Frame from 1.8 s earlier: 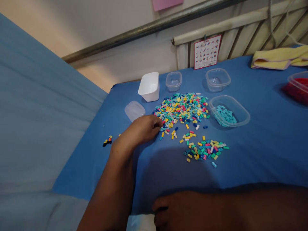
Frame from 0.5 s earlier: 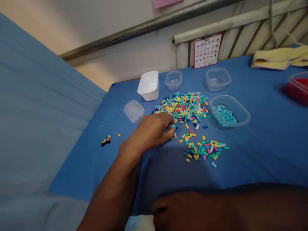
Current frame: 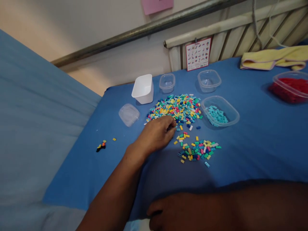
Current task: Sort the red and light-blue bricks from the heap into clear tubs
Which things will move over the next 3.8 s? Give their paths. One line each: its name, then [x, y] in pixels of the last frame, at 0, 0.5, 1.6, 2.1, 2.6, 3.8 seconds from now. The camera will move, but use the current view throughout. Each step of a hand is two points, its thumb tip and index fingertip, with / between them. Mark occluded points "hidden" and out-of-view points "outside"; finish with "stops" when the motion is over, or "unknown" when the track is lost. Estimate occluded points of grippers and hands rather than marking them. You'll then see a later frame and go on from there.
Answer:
left hand: [173, 130]/[174, 130] [176, 134]/[180, 131] [196, 109]/[197, 111] [162, 126]/[164, 127] [154, 128]/[159, 129] [165, 134]/[164, 130]

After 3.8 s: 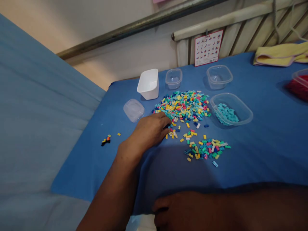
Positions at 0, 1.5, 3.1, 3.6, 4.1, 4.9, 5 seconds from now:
left hand: [170, 130]/[170, 126] [174, 131]/[173, 130] [171, 131]/[173, 131] [211, 113]/[217, 113] [200, 96]/[206, 95] [157, 131]/[158, 134] [158, 134]/[159, 137]
right hand: outside outside outside [166, 230]/[172, 227] outside/[178, 230] outside outside

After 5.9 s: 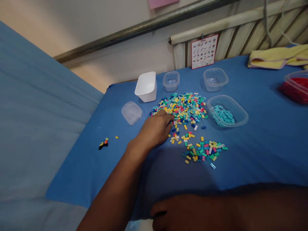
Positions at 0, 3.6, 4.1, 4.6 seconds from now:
left hand: [172, 124]/[174, 122] [206, 107]/[203, 110] [187, 104]/[190, 104] [177, 119]/[181, 120]

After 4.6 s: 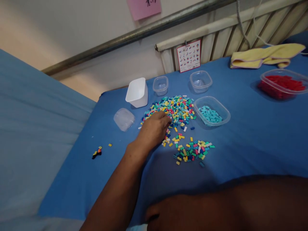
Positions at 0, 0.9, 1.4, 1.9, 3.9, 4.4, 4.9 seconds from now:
heap of mixed coloured bricks: [171, 110] [167, 114] [170, 108] stops
left hand: [168, 123]/[172, 123] [203, 152]/[196, 127] [213, 166]/[203, 135] [174, 123]/[177, 124] [196, 110]/[195, 105] [175, 121]/[178, 123] [178, 124]/[183, 125]

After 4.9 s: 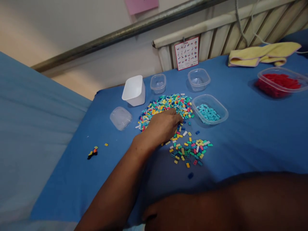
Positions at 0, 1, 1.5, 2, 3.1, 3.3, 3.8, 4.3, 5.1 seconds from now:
left hand: [176, 123]/[181, 124] [174, 123]/[174, 126] [189, 116]/[187, 118] [180, 104]/[181, 104] [161, 128]/[162, 128] [162, 129]/[162, 130] [165, 131]/[166, 131] [168, 121]/[169, 121] [166, 126]/[169, 126]

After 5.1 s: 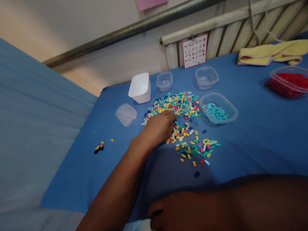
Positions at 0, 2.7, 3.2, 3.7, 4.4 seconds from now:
left hand: [172, 123]/[175, 124] [210, 105]/[212, 104] [211, 106]/[212, 104] [168, 116]/[169, 113] [153, 130]/[153, 130]

